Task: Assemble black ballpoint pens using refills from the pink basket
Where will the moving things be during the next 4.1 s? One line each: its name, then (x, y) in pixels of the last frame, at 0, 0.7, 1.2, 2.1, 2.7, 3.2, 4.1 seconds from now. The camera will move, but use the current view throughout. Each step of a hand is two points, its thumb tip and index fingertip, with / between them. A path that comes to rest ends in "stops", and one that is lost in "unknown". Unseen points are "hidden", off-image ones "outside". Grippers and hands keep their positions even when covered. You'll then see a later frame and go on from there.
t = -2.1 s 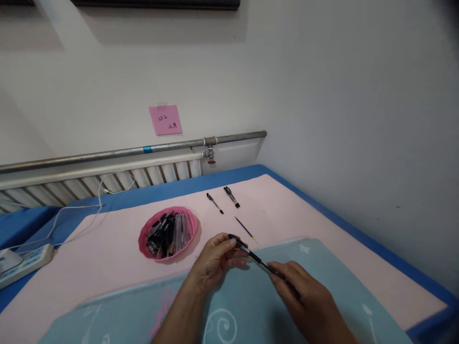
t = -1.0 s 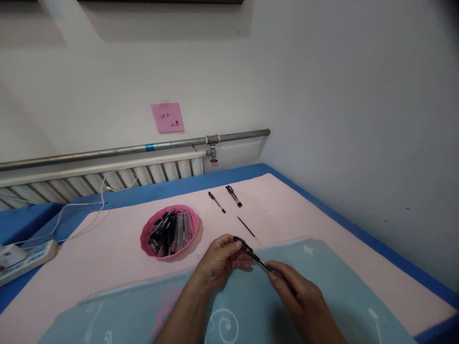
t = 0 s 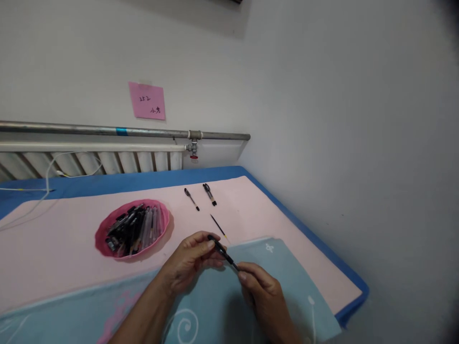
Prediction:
right hand: (240, 271)/(234, 268) (243, 272)/(236, 272) (243, 272)/(239, 273) (245, 272)/(241, 274) (240, 274)/(237, 273) stops

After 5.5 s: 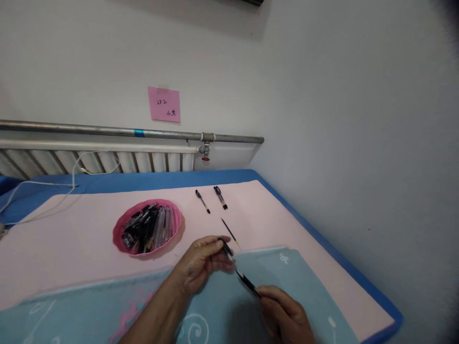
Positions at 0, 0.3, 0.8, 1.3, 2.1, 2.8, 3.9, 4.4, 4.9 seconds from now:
black ballpoint pen body: (255, 291) (257, 285) (251, 284) (250, 281) (250, 285) (250, 284) hidden (247, 265) (242, 281)
left hand: (226, 243)/(231, 240) (217, 236)/(223, 234) (219, 239)/(225, 237) (225, 243)/(227, 243) (227, 247)/(231, 249) (228, 244)/(233, 244) (220, 237)/(225, 242) stops
right hand: (256, 294)/(252, 293) (261, 295)/(255, 292) (257, 291)/(251, 287) (254, 287)/(249, 284) stops

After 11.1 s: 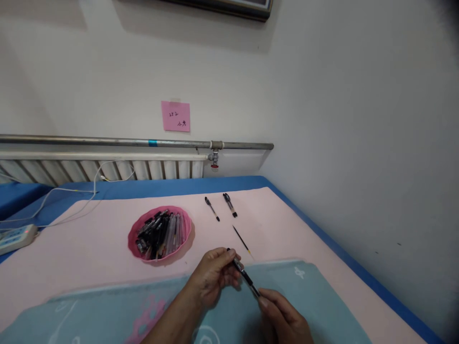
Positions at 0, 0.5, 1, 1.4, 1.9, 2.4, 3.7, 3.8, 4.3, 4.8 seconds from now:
black ballpoint pen body: (255, 290) (254, 293) (255, 294) (255, 292) (254, 288) (252, 287) (245, 283) (246, 284) (248, 286) (243, 283)
clear and black pen cap: (236, 261) (235, 260) (235, 262) (222, 250) (214, 245) (215, 245) (225, 252) (226, 253) (229, 255) (228, 257)
left hand: (238, 249)/(239, 258) (237, 246)/(239, 257) (235, 244)/(237, 254) (218, 236)/(224, 244) (213, 236)/(220, 241) (215, 232)/(215, 238) (224, 241)/(224, 244) (226, 242)/(226, 245) (229, 245)/(230, 248) (230, 246)/(230, 250)

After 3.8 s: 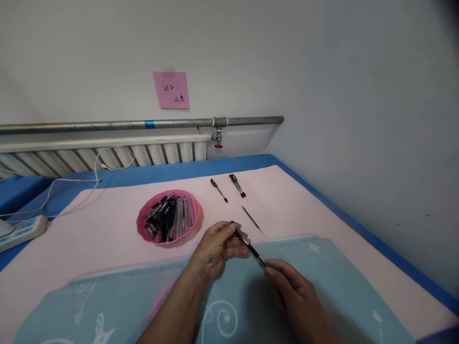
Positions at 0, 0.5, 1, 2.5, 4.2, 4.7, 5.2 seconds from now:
black ballpoint pen body: (262, 262) (264, 263) (260, 261) (252, 268) hidden hidden (237, 277)
clear and black pen cap: (240, 233) (243, 235) (242, 237) (238, 239) (237, 244) (219, 230) (221, 225)
left hand: (239, 222)/(239, 226) (243, 225)/(243, 228) (243, 226)/(243, 230) (231, 225)/(237, 225) (230, 225)/(235, 225) (217, 218)/(220, 218) (216, 213)/(217, 216)
right hand: (265, 266)/(259, 264) (266, 264)/(260, 261) (261, 264)/(254, 263) (256, 270)/(249, 263) unknown

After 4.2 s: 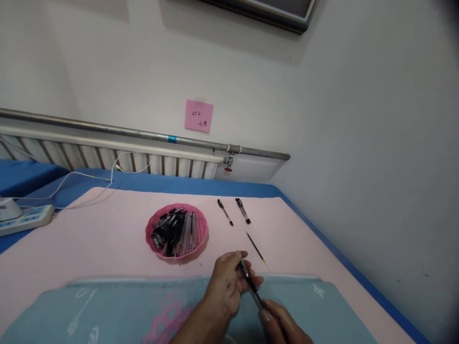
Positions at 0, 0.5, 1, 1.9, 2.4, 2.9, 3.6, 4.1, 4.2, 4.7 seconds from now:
clear and black pen cap: (245, 271) (228, 252) (232, 248) (254, 219) (230, 232) (236, 233) (229, 237) (227, 234) stops
left hand: (239, 249)/(244, 251) (226, 239)/(230, 241) (228, 235)/(229, 238) (222, 228)/(221, 229) (216, 228)/(216, 226) (230, 232)/(229, 232) (231, 231)/(231, 231) (229, 231)/(227, 230) (228, 231)/(226, 228) (226, 234)/(224, 227)

